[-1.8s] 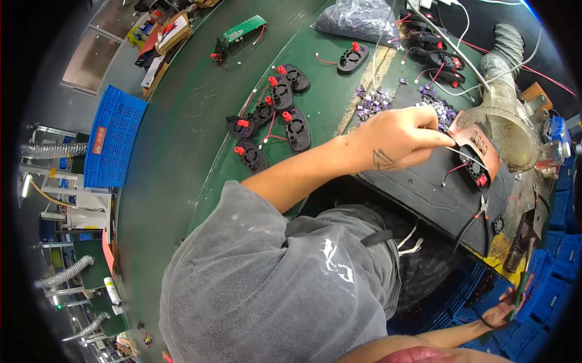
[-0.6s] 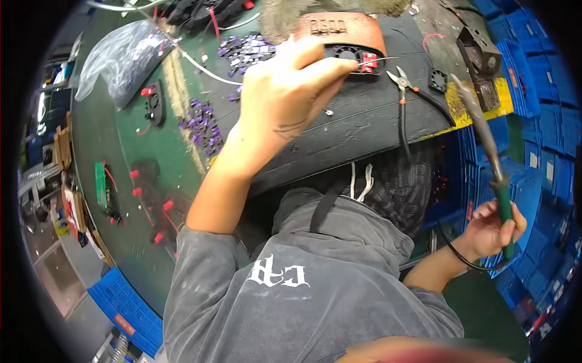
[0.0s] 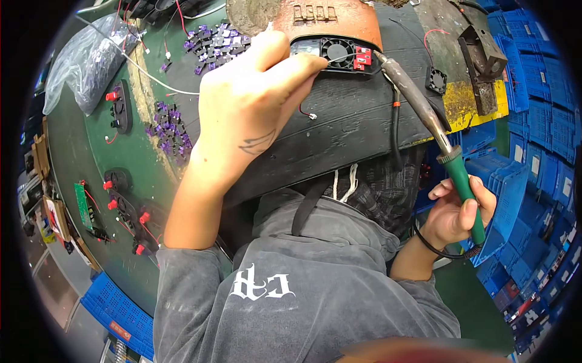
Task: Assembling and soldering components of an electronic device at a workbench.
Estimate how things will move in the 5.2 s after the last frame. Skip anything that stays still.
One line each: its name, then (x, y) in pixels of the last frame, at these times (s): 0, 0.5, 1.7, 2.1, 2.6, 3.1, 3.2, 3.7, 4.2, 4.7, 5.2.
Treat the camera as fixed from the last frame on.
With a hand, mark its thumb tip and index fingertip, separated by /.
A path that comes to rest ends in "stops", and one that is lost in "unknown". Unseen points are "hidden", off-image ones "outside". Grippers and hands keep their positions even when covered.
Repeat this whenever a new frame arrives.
green-handled soldering iron: (446, 150) (442, 144) (442, 144) (443, 146) (441, 153) (439, 152) (439, 153) (443, 154) (445, 156) (434, 154) (437, 154)
solder wire: (177, 91) (183, 89) (180, 90) (183, 91) (189, 90) (189, 90) (189, 91) (179, 95) (181, 93) (189, 90) (195, 88)
left hand: (303, 73)/(318, 57) (317, 75)/(317, 64) (311, 72)/(315, 61) (315, 73)/(317, 63) (314, 81)/(328, 65) (313, 80)/(327, 64) (310, 78)/(324, 62) (307, 81)/(319, 66) (303, 82)/(319, 66) (309, 80)/(325, 67) (316, 81)/(328, 68)
right hand: (473, 205)/(477, 174) (470, 195)/(471, 165) (468, 198)/(472, 169) (469, 201)/(473, 172) (467, 206)/(470, 181) (466, 207)/(470, 178) (466, 208)/(470, 179) (467, 211)/(471, 182) (468, 213)/(472, 183) (460, 209)/(464, 181) (463, 210)/(466, 180)

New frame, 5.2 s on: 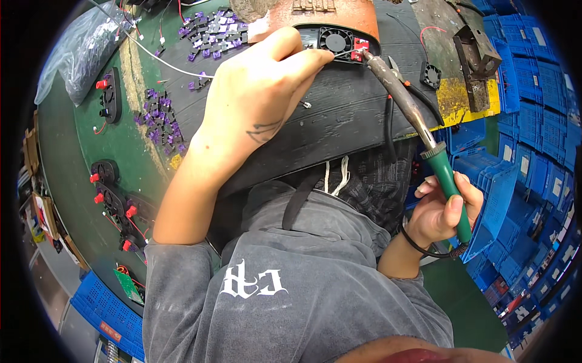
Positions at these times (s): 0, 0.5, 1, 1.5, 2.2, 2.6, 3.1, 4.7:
green-handled soldering iron: (431, 146) (427, 146) (433, 148) (447, 142) (463, 136) (476, 123) hidden hidden
solder wire: (188, 73) (192, 73) (192, 72) (198, 69) (168, 69) (153, 146) stops
green circuit board with wired fan panel: (128, 286) (128, 286) (128, 286) (128, 286) (128, 286) (128, 286) (176, 339) (136, 358)
left hand: (312, 69)/(325, 56) (314, 70)/(330, 57) (312, 69)/(330, 56) (314, 69)/(334, 55) (311, 65)/(320, 49) (229, 171)/(225, 152) (157, 313)/(156, 321) outside/(99, 316)

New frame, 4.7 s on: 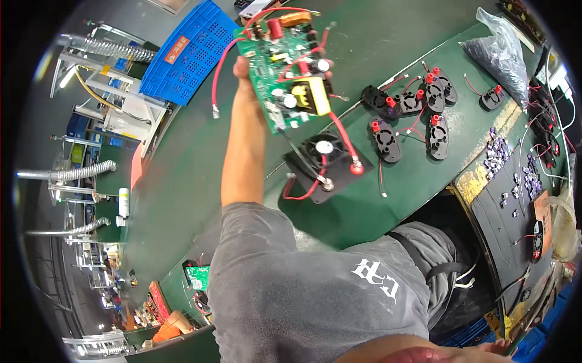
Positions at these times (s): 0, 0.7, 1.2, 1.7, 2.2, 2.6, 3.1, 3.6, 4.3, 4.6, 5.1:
green-handled soldering iron: hidden hidden (513, 344) (516, 341) (519, 337) (521, 335) (480, 359) outside outside outside hidden
black oval fan panel with red terminal: (537, 240) (537, 240) (537, 240) (537, 240) (537, 240) (537, 240) (537, 240) (537, 240) (537, 240) (537, 240) (542, 203)
green circuit board with wired fan panel: (285, 73) (317, 62) (271, 55) (251, 90) (251, 117) (242, 124) (231, 134) stops
left hand: (215, 67)/(315, 31) (273, 37)/(346, 39) (253, 50)/(258, 40) (261, 95)/(240, 87) (255, 136)/(235, 141) (301, 65)/(286, 55) (546, 156)/(552, 151) (552, 197)/(559, 193) (532, 233)/(545, 233) (533, 244)/(547, 243) (533, 225)/(549, 218)

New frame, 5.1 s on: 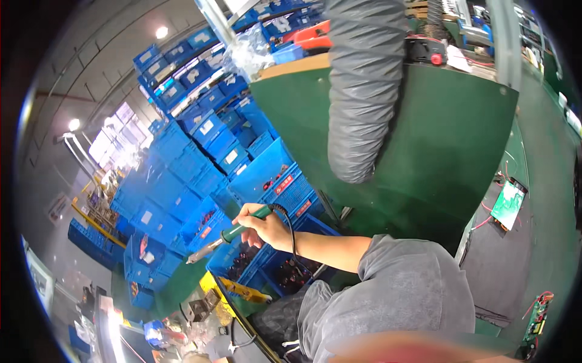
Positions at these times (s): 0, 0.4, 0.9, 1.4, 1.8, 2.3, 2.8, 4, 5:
green-handled soldering iron: (223, 239) (237, 246) (233, 257) (241, 259) (235, 257) (226, 277) (231, 268) (235, 261) (234, 268)
right hand: (240, 218)/(238, 225) (244, 221)/(243, 229) (240, 236)/(238, 245) (248, 238)/(245, 247) (240, 238)/(239, 247) (230, 253)/(228, 261) (237, 244)/(235, 251) (241, 239)/(239, 250) (237, 251)/(240, 261)

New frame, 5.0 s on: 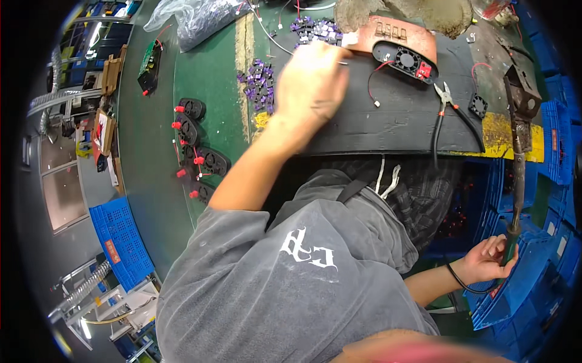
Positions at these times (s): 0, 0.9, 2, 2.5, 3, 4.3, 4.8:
green-handled soldering iron: (516, 221) (511, 211) (481, 164) (478, 160) (475, 158) (479, 161) (481, 158)
solder wire: (277, 44) (322, 61) (339, 35) (338, 35) (336, 38) (333, 36) (330, 36)
left hand: (344, 71)/(343, 57) (315, 58)/(316, 52) (381, 73)/(398, 64) (387, 68)/(407, 62) (389, 71)/(408, 64) (385, 70)/(398, 60) (383, 68)/(394, 58)
right hand: (516, 258)/(510, 244) (514, 253)/(512, 235) (503, 213)/(503, 188) (501, 205)/(502, 182) (500, 209)/(498, 183) (500, 209)/(503, 187) (506, 206)/(507, 185)

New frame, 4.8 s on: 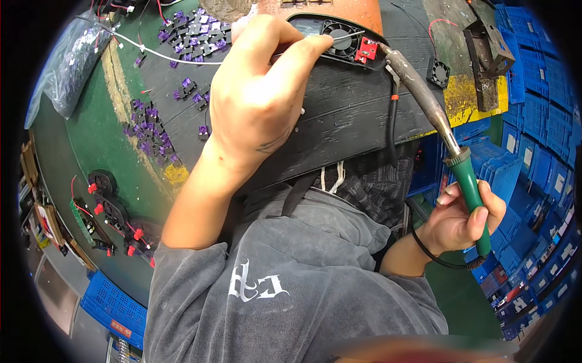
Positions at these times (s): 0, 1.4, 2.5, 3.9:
solder wire: (195, 63) (214, 57) hidden (209, 60)
left hand: (304, 56)/(322, 40) (321, 66)/(333, 52) unknown
right hand: (486, 214)/(485, 182) (487, 225)/(486, 191) (484, 227)/(487, 193) (487, 223)/(489, 190)

